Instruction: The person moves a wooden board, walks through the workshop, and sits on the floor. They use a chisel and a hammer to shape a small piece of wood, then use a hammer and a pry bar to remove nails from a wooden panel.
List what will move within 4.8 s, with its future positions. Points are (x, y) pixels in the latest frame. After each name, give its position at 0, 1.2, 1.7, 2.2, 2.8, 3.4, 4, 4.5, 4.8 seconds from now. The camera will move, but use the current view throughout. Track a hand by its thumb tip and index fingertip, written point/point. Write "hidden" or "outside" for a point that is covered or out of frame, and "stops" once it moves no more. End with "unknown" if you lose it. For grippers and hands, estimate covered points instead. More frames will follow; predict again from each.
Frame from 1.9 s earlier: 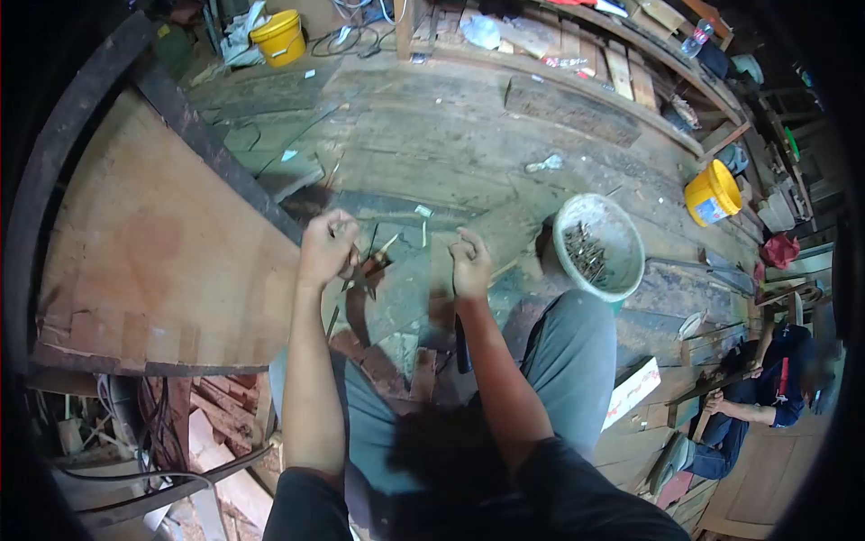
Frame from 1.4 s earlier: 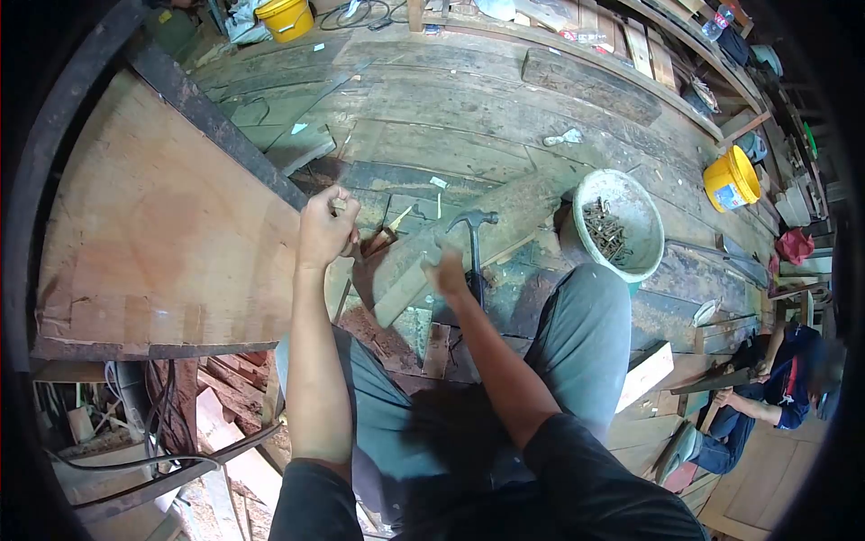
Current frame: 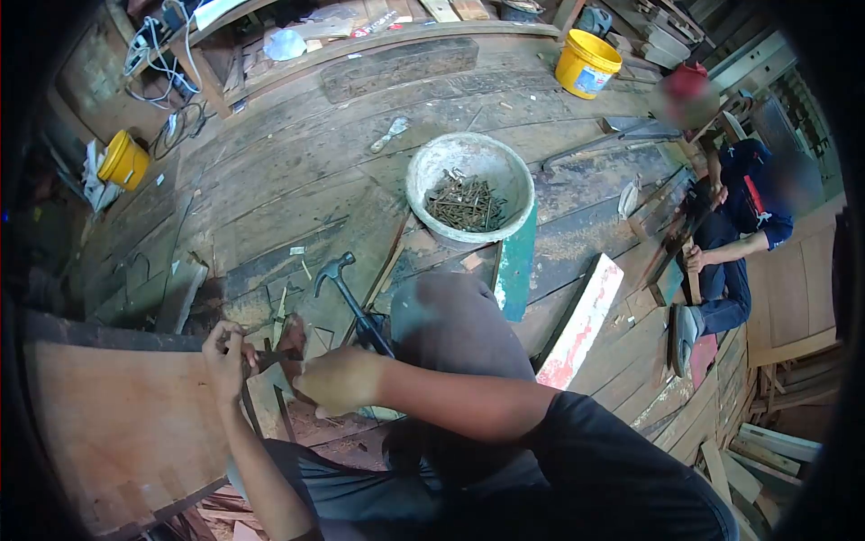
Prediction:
short wooden block: (316, 365) (315, 369) (314, 374) (315, 375) (313, 380) (276, 377) (274, 378) (275, 383) (272, 388)
wooden-handled chisel: (259, 358) (237, 347) (235, 349) (240, 349) (242, 352) (249, 336) (247, 336) (250, 339) (251, 332)
left hand: (238, 327)/(241, 335) (208, 314)/(216, 318) (209, 317)/(217, 321) (214, 313)/(222, 318) (218, 319)/(225, 323) (233, 297)/(240, 301) (225, 295)/(233, 297) (234, 301)/(241, 301) (228, 301)/(241, 295)
right hand: (325, 412)/(322, 392) (332, 381)/(332, 369) (334, 381)/(330, 368) (336, 382)/(335, 369) (336, 382)/(335, 374) (317, 406)/(313, 389) (324, 408)/(316, 387) (324, 398)/(318, 377) (294, 383)/(271, 348)

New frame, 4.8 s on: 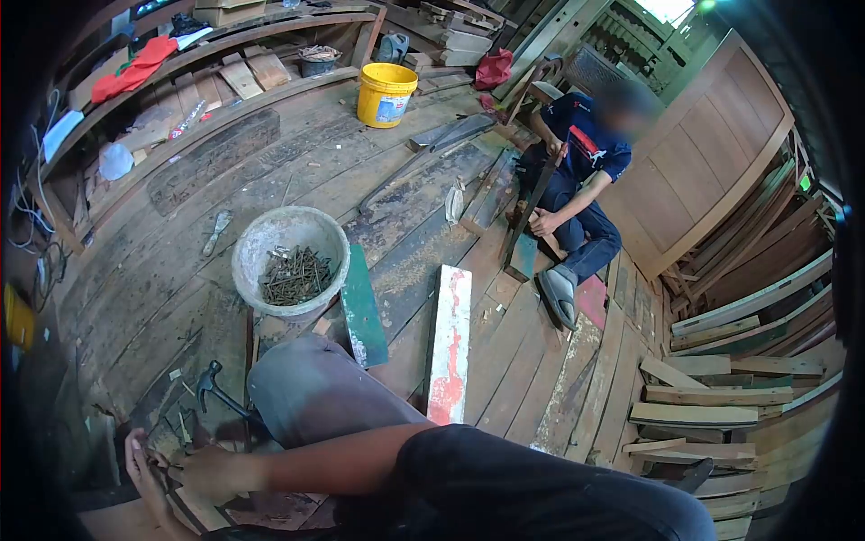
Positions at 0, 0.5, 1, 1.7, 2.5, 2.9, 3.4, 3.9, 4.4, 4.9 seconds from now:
short wooden block: (200, 506) (202, 511) hidden hidden (223, 477) (237, 483) (194, 467) (184, 417) stops
wooden-handled chisel: (162, 463) (160, 460) (160, 466) (161, 463) (175, 490) (188, 515) (170, 507) (160, 492) (171, 495) (171, 487)
left hand: (132, 440)/(140, 432) (132, 439)/(132, 421) (136, 444)/(132, 428) (141, 433)/(131, 417) (163, 482)/(155, 467) (162, 514)/(157, 500) (153, 499)/(150, 487) (131, 476)/(134, 470) stops
right hand: (213, 495)/(183, 471) (210, 505)/(169, 470) (204, 528)/(159, 491) (213, 515)/(171, 484) (229, 451)/(217, 443) (240, 444)/(211, 447) (198, 453)/(173, 450) (191, 410)/(167, 406) (181, 421)/(167, 413) (177, 425)/(163, 415)

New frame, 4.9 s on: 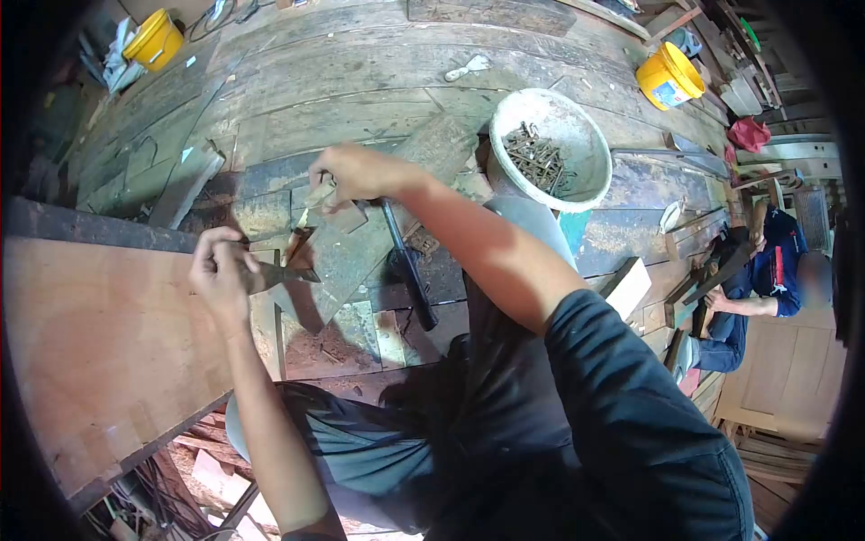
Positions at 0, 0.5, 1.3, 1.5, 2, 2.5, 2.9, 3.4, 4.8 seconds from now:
short wooden block: (338, 211) (315, 223) (371, 250) (373, 253) (377, 276) (329, 247) hidden hidden hidden
wooden-handled chisel: (268, 275) (287, 271) (271, 263) (258, 266) (246, 278) (226, 273) hidden hidden (287, 252)
left hand: (225, 238)/(236, 232) (258, 231)/(268, 227) (246, 225)/(250, 224) (236, 226)/(241, 227) (203, 235)/(208, 236) (204, 239)/(209, 240) (254, 218)/(235, 203) (303, 173)/(266, 156) (327, 203)/(275, 174)
right hand: (331, 212)/(319, 190) (327, 234)/(315, 212) (358, 227)/(355, 220) (357, 223)/(351, 215) (371, 264)/(358, 254) (334, 210)/(326, 194) (344, 272)/(323, 241) (289, 248)/(273, 219) (296, 218)/(282, 201)

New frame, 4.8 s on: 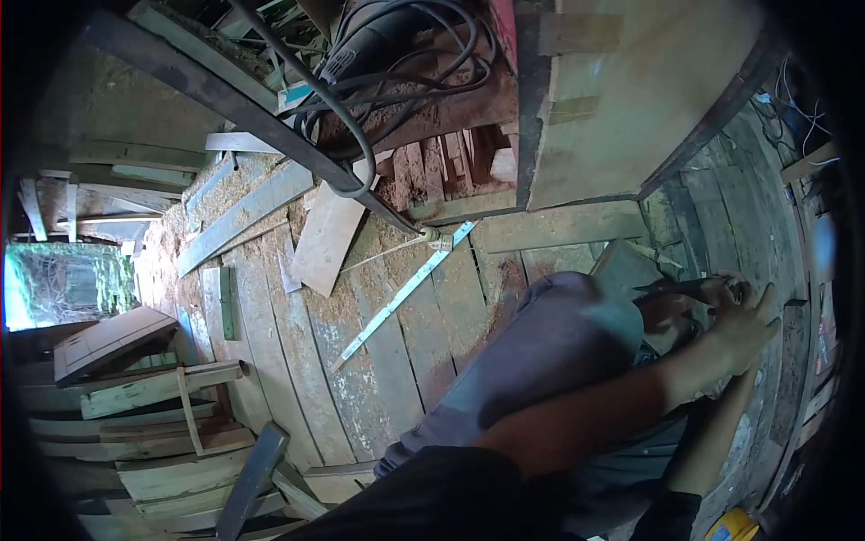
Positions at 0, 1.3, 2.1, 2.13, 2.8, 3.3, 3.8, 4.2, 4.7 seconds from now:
wooden-handled chisel: (696, 291) (689, 304) (679, 324) (678, 325) (667, 330) (666, 341) stops
thin wooden stick: hidden (451, 157) (458, 192) (457, 194) (451, 134) stops
left hand: (752, 351)/(772, 316) (474, 170)/(452, 153) (459, 231)/(464, 230) (461, 234)/(465, 232) (448, 228)/(437, 212) (485, 286)/(482, 264) (466, 213)/(460, 198) (474, 172)/(470, 158) (483, 169)/(468, 132)
right hand: (729, 309)/(733, 291) (703, 312)/(712, 296) (690, 341)/(701, 325) (689, 343)/(699, 326) (675, 352)/(686, 331) (673, 373)/(684, 350) (664, 381)/(674, 346) stops

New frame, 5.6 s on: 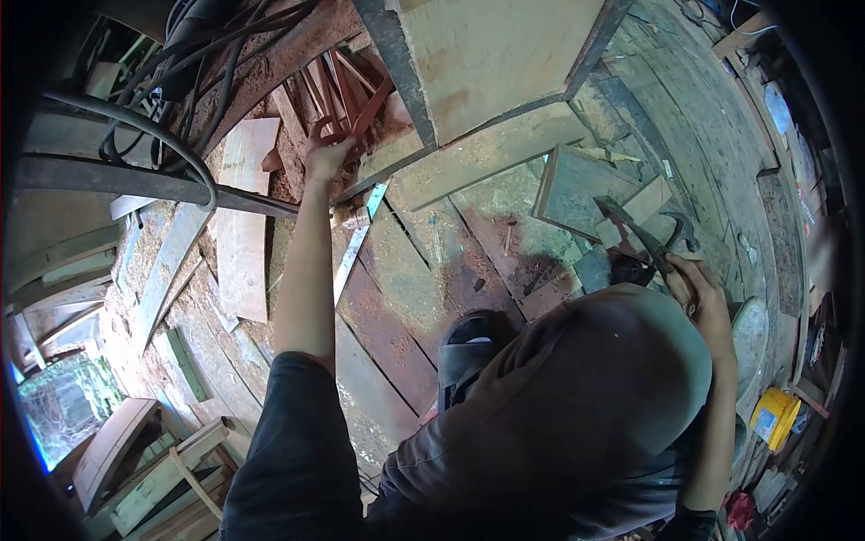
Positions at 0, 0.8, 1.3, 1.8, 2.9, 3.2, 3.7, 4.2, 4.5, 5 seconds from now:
wooden-handled chisel: (651, 248) (654, 248) (746, 263) (777, 255) (748, 256) (774, 254) (759, 269) (745, 267) (751, 274) (741, 240)
flat wooden strip: (370, 111) (354, 108) (399, 187) (504, 246) (545, 206) (540, 217) (553, 213) (563, 234) (586, 234) (568, 207)
left hand: (355, 135)/(335, 116) (364, 134)/(343, 121) (430, 251)/(395, 220) (424, 309)/(404, 267) (456, 219)/(473, 191) (455, 241)/(471, 211) (464, 242)/(485, 213) (469, 231)/(496, 207) (502, 210)/(529, 193) (475, 170)/(502, 148)
right hand: (674, 302)/(675, 256) (676, 300)/(677, 254) (770, 288)/(780, 262) (777, 268)/(784, 241) (749, 268)/(754, 245) (774, 262)/(782, 236) (760, 270)/(767, 252) (741, 276)/(749, 254) (747, 277)/(753, 260) (743, 243)/(747, 227)

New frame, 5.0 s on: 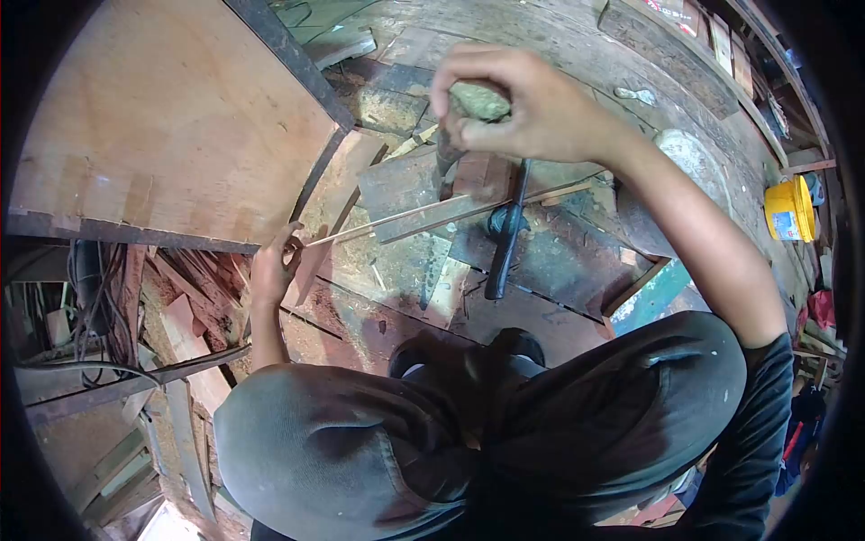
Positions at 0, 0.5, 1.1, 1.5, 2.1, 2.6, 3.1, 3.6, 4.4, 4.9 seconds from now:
wooden-handled chisel: (462, 124) (428, 155) (418, 154) (400, 176) (407, 183) (396, 167) (397, 153) (414, 159) (413, 164) (397, 159)
claw hammer: (511, 223) (511, 223) (511, 223) (511, 223) (511, 223) (511, 223) (511, 223) (511, 223) (523, 207) (571, 197)
flat wooden strip: (388, 220) (379, 220) (386, 219) (408, 209) stops
left hand: (296, 253)/(299, 225) (288, 265)/(290, 239) (325, 257)/(323, 229) (397, 211)/(365, 108) (430, 222)/(442, 156) (427, 184)/(435, 155) (438, 156)/(430, 122) (453, 168)/(443, 126) (444, 180)/(449, 132) (434, 173)/(440, 132)
right hand: (465, 126)/(459, 105) (425, 181)/(415, 159) (424, 171)/(410, 154) (393, 206)/(368, 158) (413, 189)/(383, 95) (530, 241)/(556, 238) (510, 225)/(518, 237) (511, 223)/(516, 233) (504, 217)/(511, 205) (552, 195)/(562, 181)

